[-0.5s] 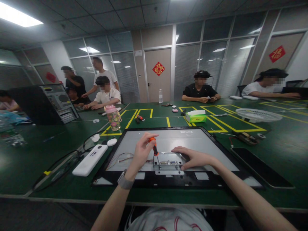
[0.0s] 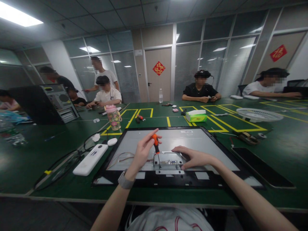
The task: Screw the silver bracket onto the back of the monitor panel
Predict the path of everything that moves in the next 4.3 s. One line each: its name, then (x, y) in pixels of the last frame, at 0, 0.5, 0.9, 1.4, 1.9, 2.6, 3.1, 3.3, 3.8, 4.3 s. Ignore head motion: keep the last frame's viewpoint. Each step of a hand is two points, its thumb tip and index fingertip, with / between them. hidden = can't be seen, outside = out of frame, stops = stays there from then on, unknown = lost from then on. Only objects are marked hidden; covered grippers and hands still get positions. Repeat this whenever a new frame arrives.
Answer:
orange and black screwdriver: (156, 147) (156, 149) (157, 148) (157, 144) (168, 148) (178, 149) (159, 134) (144, 146) (142, 152) (142, 152)
left hand: (155, 139)/(160, 133) (158, 141)/(159, 136) (158, 142)/(160, 133) (154, 138)/(152, 130) (163, 143)/(159, 137) (170, 144)/(177, 139) (158, 135)/(153, 132) (141, 150)/(143, 148) (159, 173)/(164, 153) (158, 164)/(163, 150)
right hand: (182, 171)/(171, 151) (182, 171)/(171, 151) (182, 171)/(171, 151) (182, 171)/(171, 151) (182, 171)/(171, 151) (182, 171)/(171, 151) (182, 171)/(171, 151) (182, 171)/(171, 151) (183, 170)/(176, 153) (182, 164)/(177, 150)

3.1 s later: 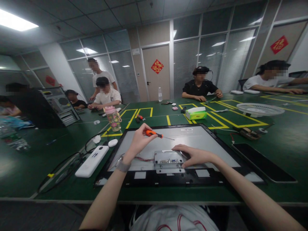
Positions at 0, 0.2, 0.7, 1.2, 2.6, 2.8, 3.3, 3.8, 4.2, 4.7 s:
orange and black screwdriver: (157, 135) (143, 146) (141, 152) (141, 152) (141, 152) (141, 152) (141, 152) (143, 147) (141, 140) (141, 139)
left hand: (157, 135)/(151, 132) (142, 150)/(143, 148) (159, 172)/(164, 152) (158, 164)/(163, 149) (159, 168)/(163, 153) (159, 169)/(163, 154) (146, 157)/(143, 153) (143, 149)/(144, 150) (143, 141)/(145, 141) (143, 140)/(145, 139)
right hand: (182, 170)/(171, 150) (182, 169)/(171, 150) (183, 169)/(176, 152) (182, 162)/(177, 148) (184, 166)/(178, 150) (183, 167)/(179, 151) (180, 163)/(172, 150) (180, 168)/(177, 170) (179, 165)/(176, 170) (179, 164)/(175, 166)

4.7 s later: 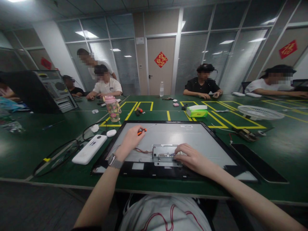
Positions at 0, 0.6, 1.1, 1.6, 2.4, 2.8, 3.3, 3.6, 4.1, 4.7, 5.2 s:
orange and black screwdriver: (143, 130) (144, 131) (144, 132) (144, 132) (143, 132) (144, 132) (144, 131) (152, 131) (196, 123) (185, 139) (183, 140)
left hand: (143, 132)/(145, 132) (144, 133)/(145, 132) (144, 133)/(145, 132) (144, 133)/(146, 132) (144, 133)/(146, 132) (144, 133)/(146, 132) (145, 131)/(147, 124) (156, 128)/(159, 129) (168, 140)/(169, 142) (165, 149)/(168, 147) (166, 154)/(168, 148)
right hand: (178, 159)/(174, 160) (176, 163)/(171, 163) (177, 163)/(174, 166) (180, 163)/(176, 166) (158, 160)/(161, 161) (160, 161)/(165, 163) (163, 162)/(163, 162) (170, 143)/(159, 141) (202, 122)/(199, 119) (184, 133)/(182, 131) (181, 137)/(179, 128)

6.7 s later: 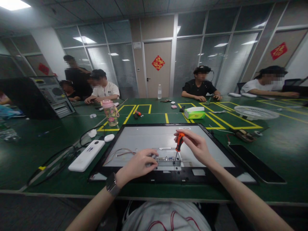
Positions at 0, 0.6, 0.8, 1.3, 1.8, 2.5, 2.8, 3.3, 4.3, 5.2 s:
left hand: (156, 166)/(157, 168) (160, 145)/(161, 147) stops
right hand: (183, 138)/(176, 133) (175, 135)/(170, 134) (176, 136)/(173, 134) (182, 134)/(178, 137) (181, 133)/(173, 132) (179, 135)/(173, 135) (180, 136)/(173, 136) (182, 133)/(177, 135) (180, 139)/(179, 138) (177, 137)/(176, 134)

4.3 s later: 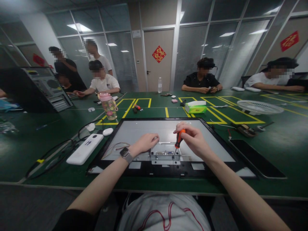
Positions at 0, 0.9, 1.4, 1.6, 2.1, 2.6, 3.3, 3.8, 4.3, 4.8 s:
right hand: (180, 133)/(179, 133) (177, 131)/(176, 129) (181, 130)/(174, 127) (180, 139)/(181, 137) (182, 134)/(177, 134) (178, 131)/(171, 127) (182, 135)/(178, 134) (183, 132)/(176, 130) (183, 127)/(177, 127) (183, 130)/(177, 131)

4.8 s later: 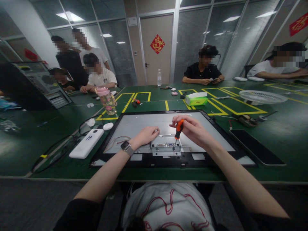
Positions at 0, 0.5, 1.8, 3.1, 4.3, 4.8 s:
right hand: (183, 121)/(177, 122) (185, 125)/(179, 125) (183, 122)/(179, 119) stops

